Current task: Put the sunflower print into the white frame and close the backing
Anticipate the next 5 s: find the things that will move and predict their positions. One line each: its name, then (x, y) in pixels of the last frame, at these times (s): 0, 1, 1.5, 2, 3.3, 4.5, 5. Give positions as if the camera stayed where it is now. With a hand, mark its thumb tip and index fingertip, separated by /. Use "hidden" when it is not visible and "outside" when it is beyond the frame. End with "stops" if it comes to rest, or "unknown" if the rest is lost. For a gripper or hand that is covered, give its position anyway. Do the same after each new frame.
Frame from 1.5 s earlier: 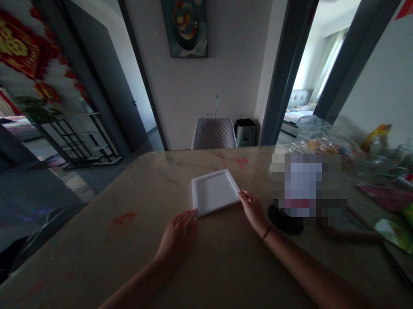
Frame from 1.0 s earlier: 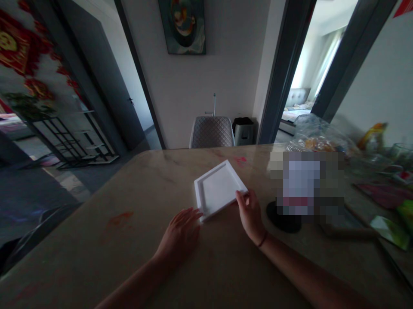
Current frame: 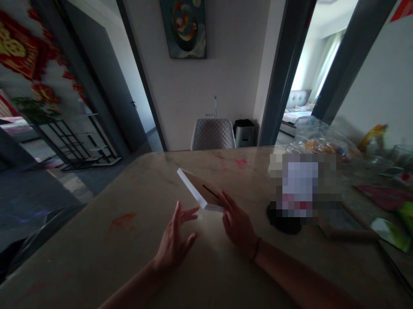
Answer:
white picture frame: (201, 192) (214, 197) (214, 201) (216, 201) (218, 206) stops
brown backing board with stand: (205, 191) (214, 196) (214, 201) (216, 201) (218, 205) (215, 207) (215, 207)
left hand: (195, 234)/(179, 205) (190, 219)/(194, 220) (200, 225)/(196, 227) (199, 224)/(198, 212) (194, 221)/(197, 220) (196, 222)/(198, 224) (197, 224)/(197, 219)
right hand: (227, 213)/(218, 195) (226, 215)/(219, 205) (225, 207)/(228, 194) (226, 205)/(223, 196) (226, 208)/(229, 197) stops

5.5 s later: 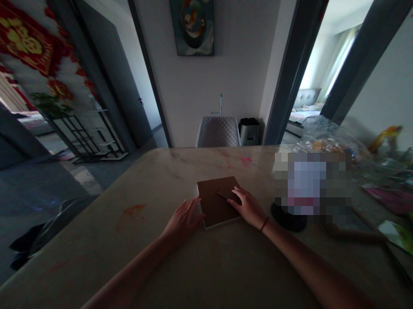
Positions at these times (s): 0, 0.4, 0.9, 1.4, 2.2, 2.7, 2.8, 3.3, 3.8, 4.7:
white picture frame: (220, 202) (220, 202) (221, 203) (220, 203) (212, 201) (205, 199) stops
brown backing board with stand: (220, 201) (220, 200) (218, 201) (215, 200) (239, 179) (248, 184) (248, 186) stops
left hand: (203, 216)/(200, 199) (205, 219)/(204, 201) (201, 220)/(206, 201) (202, 222)/(207, 202) (188, 212)/(195, 201) (186, 207)/(187, 200) (186, 207)/(187, 200) (190, 208)/(189, 200) (194, 208)/(191, 199) (195, 213)/(193, 198)
right hand: (229, 200)/(231, 191) (229, 199)/(231, 189) (225, 208)/(228, 190) (225, 220)/(224, 192) (249, 192)/(241, 182) (257, 198)/(249, 187) (257, 198)/(249, 189) (229, 205)/(226, 204) (228, 207)/(224, 206) (224, 209)/(223, 205)

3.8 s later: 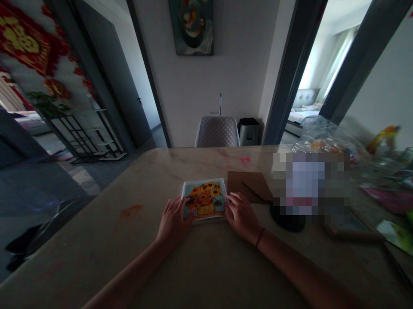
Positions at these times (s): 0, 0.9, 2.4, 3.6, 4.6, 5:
sunflower print: (204, 199) (205, 197) (201, 199) (219, 217) (212, 201) (224, 228)
left hand: (192, 209)/(190, 200) (193, 214)/(192, 199) (199, 216)/(202, 210) (193, 227)/(207, 220) (193, 220)/(208, 212) (201, 240)/(215, 236)
right hand: (227, 208)/(223, 207) (223, 209)/(222, 206) (228, 201)/(226, 191) (231, 205)/(224, 203) (239, 192)/(231, 190) (241, 191)/(237, 180)

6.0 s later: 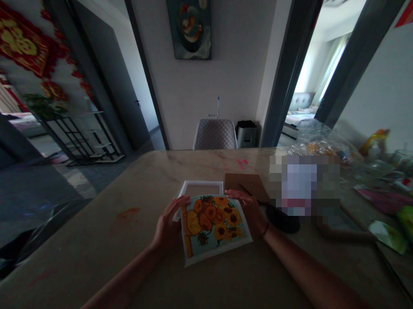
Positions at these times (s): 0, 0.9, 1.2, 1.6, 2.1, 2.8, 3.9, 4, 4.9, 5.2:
white picture frame: (200, 201) (200, 201) (200, 201) (200, 201) (202, 202) (203, 204) (213, 206) stops
sunflower print: (214, 225) (206, 191) (206, 193) (209, 218) (204, 205) (211, 189) (212, 200) (212, 201) (212, 204) (213, 205)
right hand: (230, 203)/(227, 199) (228, 200)/(227, 195) (229, 198)/(226, 195) (233, 199)/(228, 197) (230, 196)/(230, 188) (234, 194)/(232, 195) (234, 194)/(232, 193) (234, 195)/(231, 194) (232, 199)/(230, 196) (232, 201)/(229, 193)

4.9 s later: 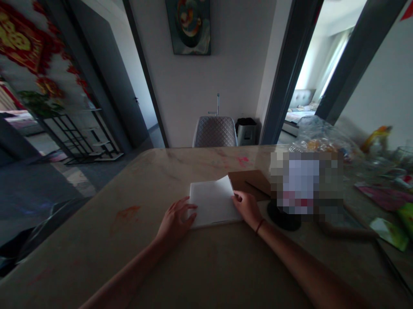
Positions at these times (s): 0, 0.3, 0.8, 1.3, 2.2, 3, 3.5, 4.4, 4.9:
brown backing board with stand: (250, 185) (250, 185) (250, 185) (252, 186) (248, 177) (216, 199) (217, 201) stops
left hand: (194, 213)/(196, 208) (193, 217)/(204, 210) (197, 219)/(204, 212) (197, 218)/(205, 212) (195, 216)/(201, 210) (206, 236)/(204, 201) (204, 223)/(202, 205) (203, 220)/(205, 205) (203, 220)/(203, 201)
right hand: (233, 197)/(230, 194) (233, 198)/(229, 190) (230, 200)/(230, 193) (242, 189)/(250, 179) (255, 181)/(255, 176) (224, 197)/(223, 193) (226, 200)/(223, 195) stops

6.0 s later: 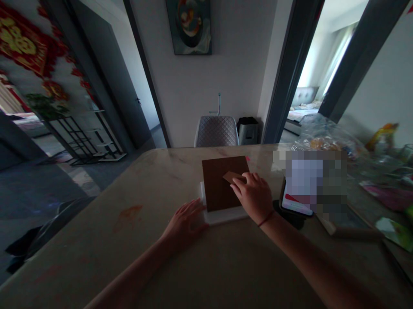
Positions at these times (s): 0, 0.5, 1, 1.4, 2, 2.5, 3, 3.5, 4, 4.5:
white picture frame: (225, 202) (225, 202) (225, 203) (223, 202) (218, 203) (217, 201) (216, 202) (215, 202) (215, 200) (214, 199)
brown backing board with stand: (227, 183) (225, 198) (225, 201) (223, 201) (218, 202) (217, 200) (216, 201) (215, 201) (215, 199) (214, 198)
left hand: (207, 226)/(206, 208) (207, 227)/(203, 206) (208, 229)/(208, 209) (208, 230)/(207, 209) (204, 219)/(199, 206) (204, 219)/(201, 205) (204, 221)/(205, 209) (205, 224)/(210, 215) stops
right hand: (234, 187)/(235, 186) (230, 197)/(232, 198) (231, 200)/(232, 200) (228, 203)/(228, 201) (238, 194)/(237, 187) (236, 196)/(234, 187) (235, 196)/(233, 188) (236, 196)/(232, 189) (234, 195)/(238, 182) (228, 201)/(233, 184)

